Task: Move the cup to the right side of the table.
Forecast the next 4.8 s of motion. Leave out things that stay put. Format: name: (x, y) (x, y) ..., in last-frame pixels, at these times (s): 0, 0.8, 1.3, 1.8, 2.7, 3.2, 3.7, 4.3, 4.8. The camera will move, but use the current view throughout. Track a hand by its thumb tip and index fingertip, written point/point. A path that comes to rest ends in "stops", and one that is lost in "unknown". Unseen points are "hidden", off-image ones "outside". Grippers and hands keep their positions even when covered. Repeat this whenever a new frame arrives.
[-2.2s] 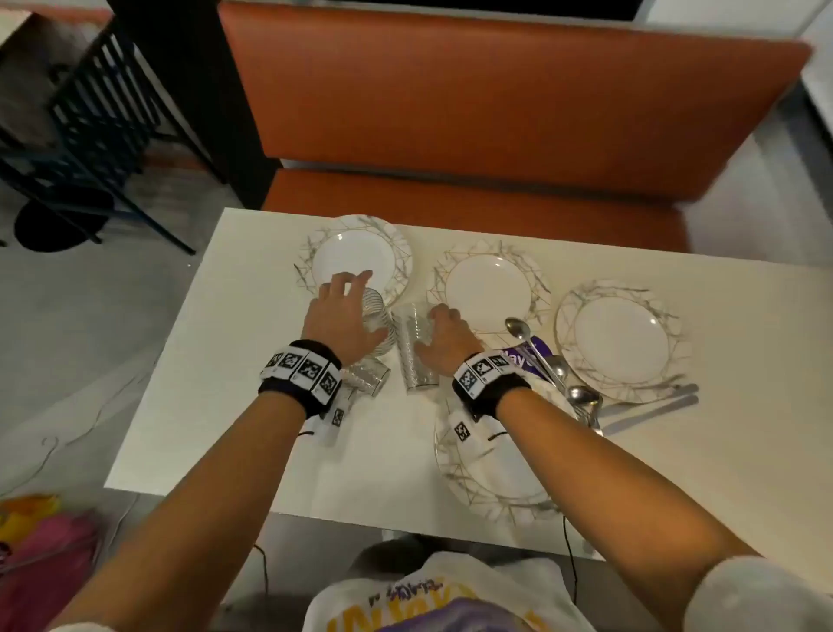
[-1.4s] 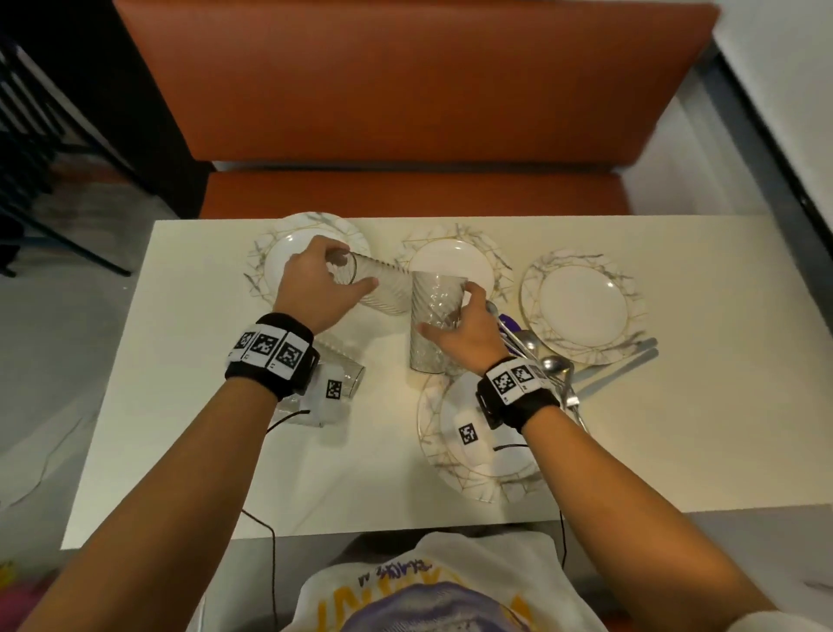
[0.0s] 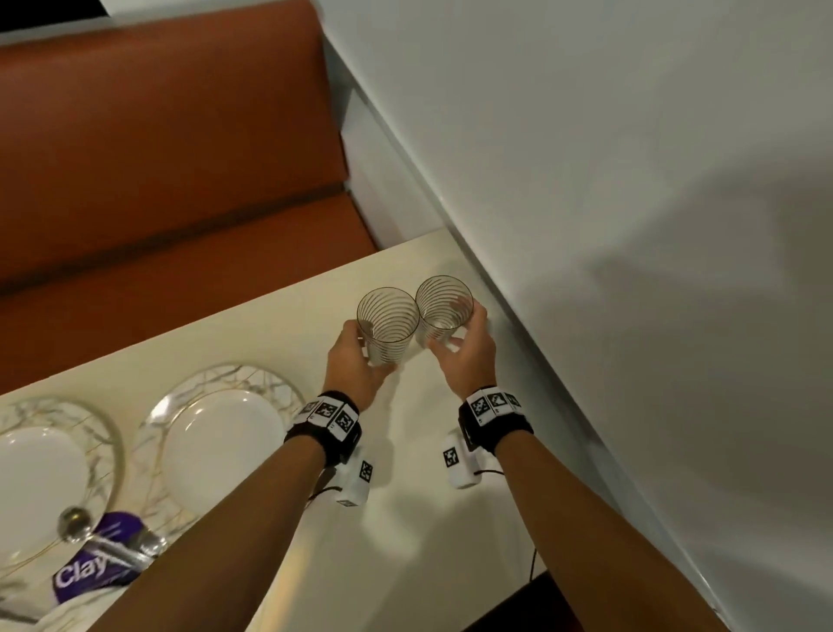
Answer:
clear ribbed cup: (388, 326) (404, 303) (406, 296) stops
clear ribbed cup: (442, 310) (453, 277) stops
clear ribbed cup: outside outside outside outside outside outside (182, 473) (374, 386) (404, 367)
clear ribbed cup: outside outside outside outside outside outside (304, 457) (455, 383) (479, 355)
left hand: (396, 366)/(372, 334) (414, 346)/(382, 305) (284, 431)/(293, 424) outside outside outside (198, 512)/(149, 460) (393, 421)/(359, 372) (427, 396)/(384, 366)
right hand: (425, 342)/(462, 303) (439, 323)/(468, 294) (356, 429)/(338, 415) outside outside outside (277, 502)/(322, 441) (430, 418)/(473, 375) (456, 389)/(499, 362)

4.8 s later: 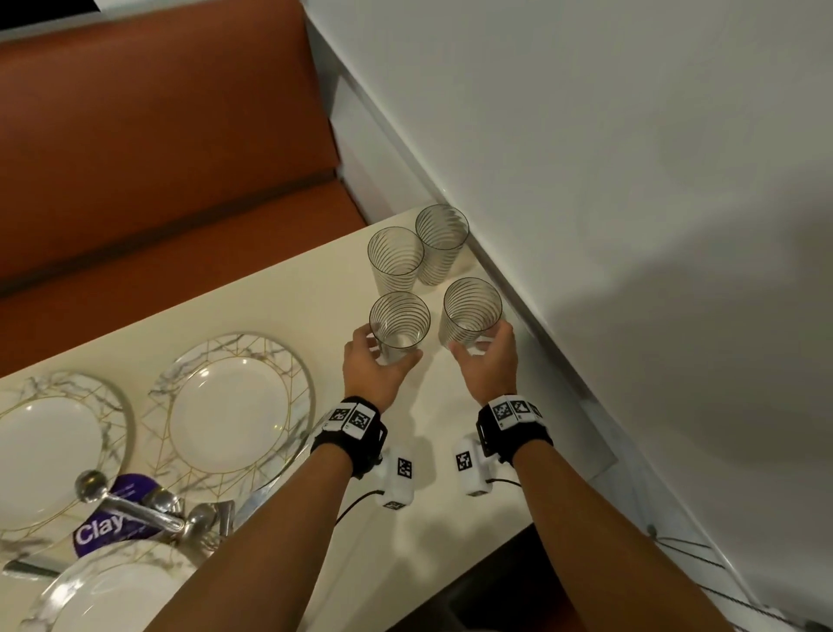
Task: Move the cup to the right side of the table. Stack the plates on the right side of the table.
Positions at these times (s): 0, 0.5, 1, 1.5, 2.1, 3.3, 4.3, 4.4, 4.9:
clear ribbed cup: (398, 327) (419, 302) (428, 297) stops
clear ribbed cup: (470, 313) (471, 285) stops
white marbled plate with gold lines: (120, 602) (120, 602) (120, 602) (120, 602) outside (86, 481) (52, 440) (49, 446) (27, 514)
white marbled plate with gold lines: (229, 414) (229, 414) (229, 414) (229, 414) (229, 414) (229, 414) (274, 349) (273, 337) (146, 457)
left hand: (421, 351)/(379, 327) (435, 325)/(397, 302) (417, 355)/(388, 328) (205, 466)/(210, 453) outside outside outside outside outside
right hand: (449, 347)/(490, 320) (452, 320)/(480, 302) (461, 355)/(472, 331) (300, 431)/(288, 429) (138, 576)/(157, 541) (214, 397)/(214, 404) (318, 309)/(321, 297) (320, 290)/(320, 276) (174, 396)/(170, 385)

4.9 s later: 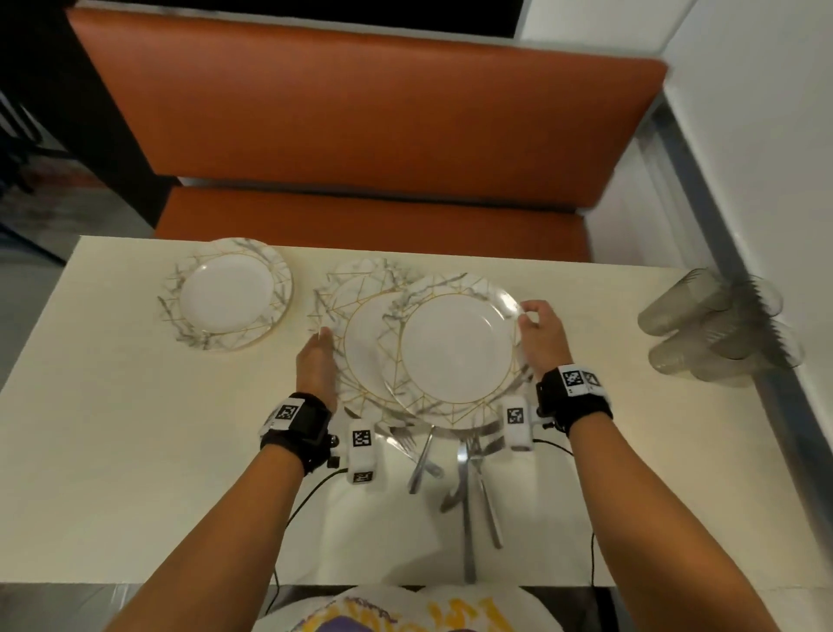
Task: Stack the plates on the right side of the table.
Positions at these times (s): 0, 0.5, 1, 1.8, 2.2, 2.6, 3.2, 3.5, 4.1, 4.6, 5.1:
white marbled plate with gold lines: (384, 344) (321, 367) hidden hidden hidden hidden hidden hidden hidden hidden hidden
white marbled plate with gold lines: (456, 349) (332, 361) (293, 326) (281, 307) (275, 299) (278, 304) (297, 344) hidden hidden hidden hidden
white marbled plate with gold lines: (368, 284) (368, 284) (373, 309) (383, 301) (409, 281) (426, 273) (358, 339) (288, 352) (170, 346) (154, 345) (225, 347)
white marbled plate with gold lines: (226, 293) (226, 293) (226, 293) (226, 293) (226, 293) (226, 293) (226, 293) (226, 293) (234, 288) (273, 293) (366, 306)
left hand: (325, 327)/(334, 333) (250, 326)/(259, 332) (224, 303)/(209, 287) (212, 287)/(197, 272) (204, 279)/(193, 264) (207, 284)/(196, 270) (236, 317)/(233, 295) (197, 329)/(204, 322) (106, 344)/(71, 330) (85, 342)/(53, 329) (165, 331)/(151, 307)
right hand: (525, 318)/(519, 309) (401, 348)/(401, 335) (411, 317)/(419, 309) (430, 316)/(435, 304) (463, 303)/(469, 291) (484, 296)/(491, 285) (427, 315)/(415, 301) (362, 331)/(357, 313) (271, 304)/(287, 297) (316, 296)/(310, 294) (424, 280)/(415, 272)

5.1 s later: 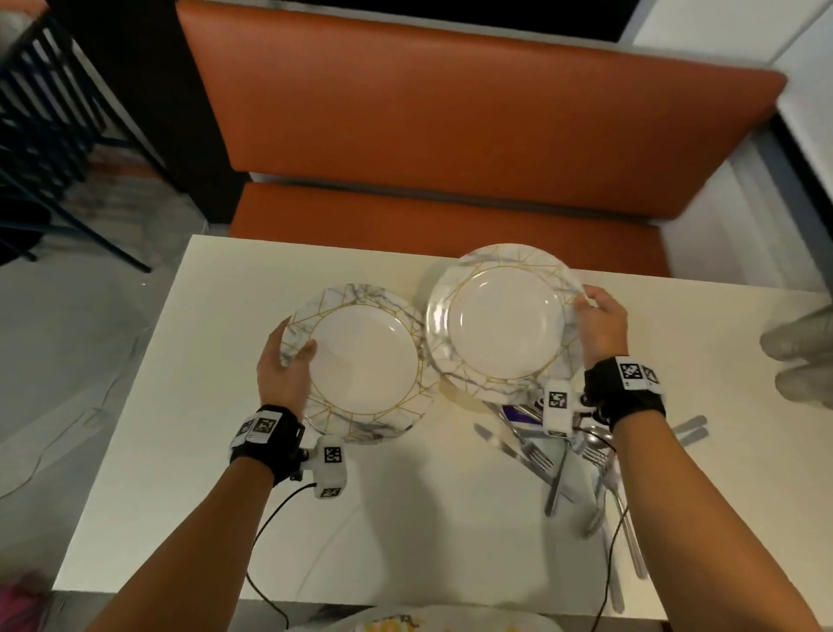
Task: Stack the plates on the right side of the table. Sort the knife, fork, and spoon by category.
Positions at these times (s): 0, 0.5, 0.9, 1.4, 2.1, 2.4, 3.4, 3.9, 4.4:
white marbled plate with gold lines: (505, 322) (491, 382) (601, 421) (760, 479) (820, 479) (816, 478) (826, 479) stops
left hand: (313, 343)/(294, 316) (404, 354)/(415, 324) (565, 371)/(552, 345) (715, 450)/(698, 402) (770, 460)/(744, 414) (761, 464)/(734, 422) (642, 446)/(650, 445) (534, 449)/(536, 449) (503, 447)/(507, 436)
right hand: (578, 299)/(567, 291) (566, 369)/(553, 363) (681, 428)/(671, 405) (823, 502)/(828, 480) outside outside (732, 482)/(723, 470) (611, 458)/(600, 455) (559, 475)/(551, 464)

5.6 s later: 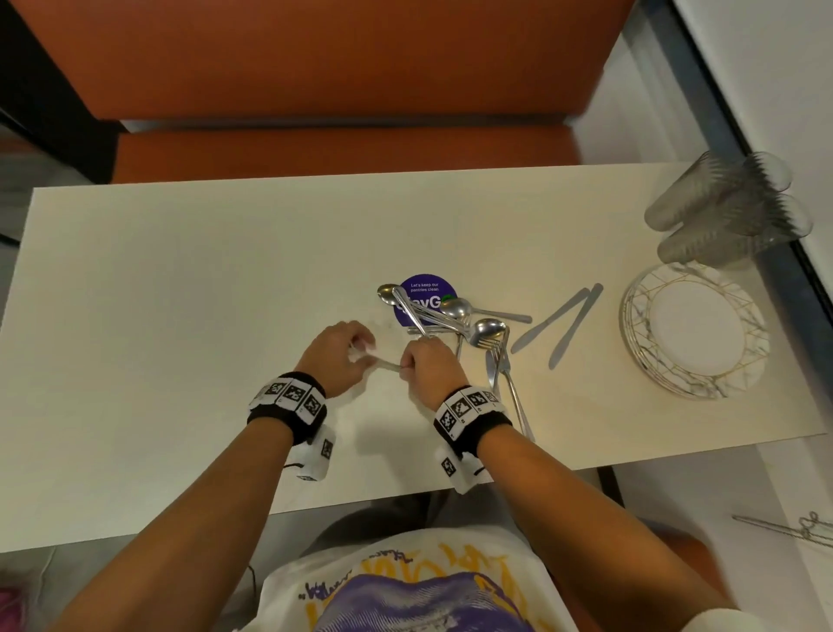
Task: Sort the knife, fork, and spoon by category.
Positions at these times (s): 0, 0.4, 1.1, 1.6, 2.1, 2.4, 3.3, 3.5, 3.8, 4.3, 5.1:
silver table knife: (385, 364) (407, 323) (467, 317) (495, 290) (498, 273) (488, 263) (457, 307) (451, 306) (450, 307) (473, 317) (508, 308)
silver table knife: (549, 321) (549, 321) (549, 321) (546, 321) (548, 303) (556, 240) (480, 285) (461, 298) (461, 298) (475, 315) (508, 308)
left hand: (375, 359)/(371, 346) (400, 317)/(410, 315) (456, 321)/(469, 327) (490, 300)/(502, 296) (496, 282)/(503, 277) (486, 271)/(495, 269) (461, 302)/(470, 309) (449, 307)/(464, 308) (445, 316)/(462, 315) (460, 320)/(482, 314) (501, 311)/(518, 309)
right hand: (405, 370)/(405, 369) (409, 329)/(412, 326) (555, 332)/(544, 329) (561, 323)/(551, 323) (565, 296)/(558, 300) (558, 247)/(560, 244) (475, 298)/(479, 294) (463, 307)/(469, 302) (470, 294)/(474, 291) (504, 272)/(498, 261) (587, 329)/(566, 321)

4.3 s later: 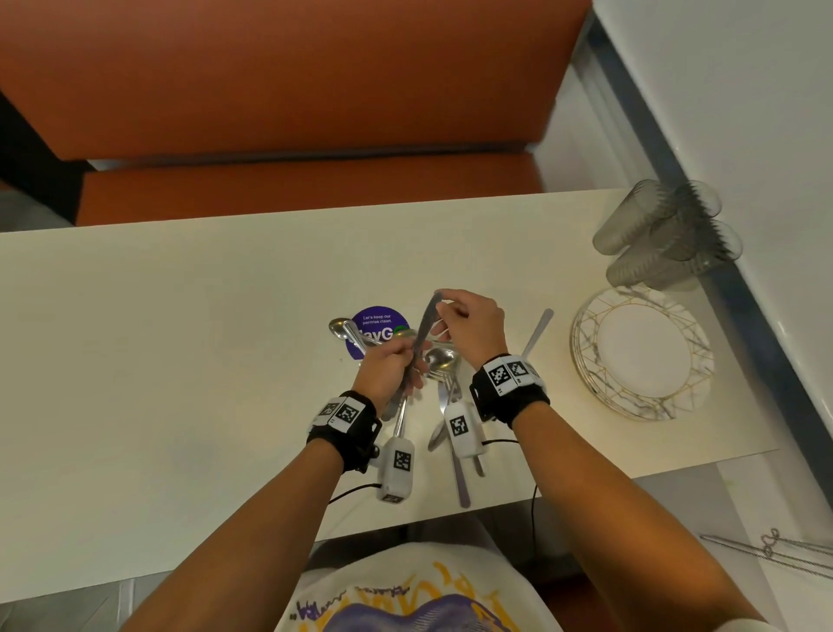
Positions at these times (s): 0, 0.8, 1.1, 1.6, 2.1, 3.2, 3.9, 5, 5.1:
silver table knife: (415, 352) (453, 340) (459, 335) (432, 322) (404, 323) (391, 357) (410, 369) (400, 400) (402, 398)
silver table knife: (418, 349) (454, 340) (459, 335) (433, 323) (404, 323) (393, 356) (411, 368) (401, 400) (402, 398)
silver table knife: (531, 343) (526, 353) (527, 357) (509, 324) (448, 289) (394, 355) (412, 368) (403, 401) (403, 399)
silver fork: (469, 433) (469, 433) (469, 433) (469, 433) (469, 433) (469, 433) (469, 433) (477, 403) (483, 399)
left hand: (404, 354)/(426, 347) (449, 342)/(465, 339) (454, 338)/(469, 333) (430, 326)/(444, 321) (400, 331)/(417, 328) (387, 354)/(407, 353) (410, 360)/(426, 358) (398, 406)/(408, 411) (399, 405)/(410, 410)
right hand: (445, 306)/(439, 296) (539, 355)/(518, 348) (539, 353)/(530, 357) (519, 325)/(516, 326) (454, 297)/(449, 298) (422, 301)/(413, 297) (436, 323)/(424, 312) (472, 402)/(473, 403) (475, 392)/(479, 395)

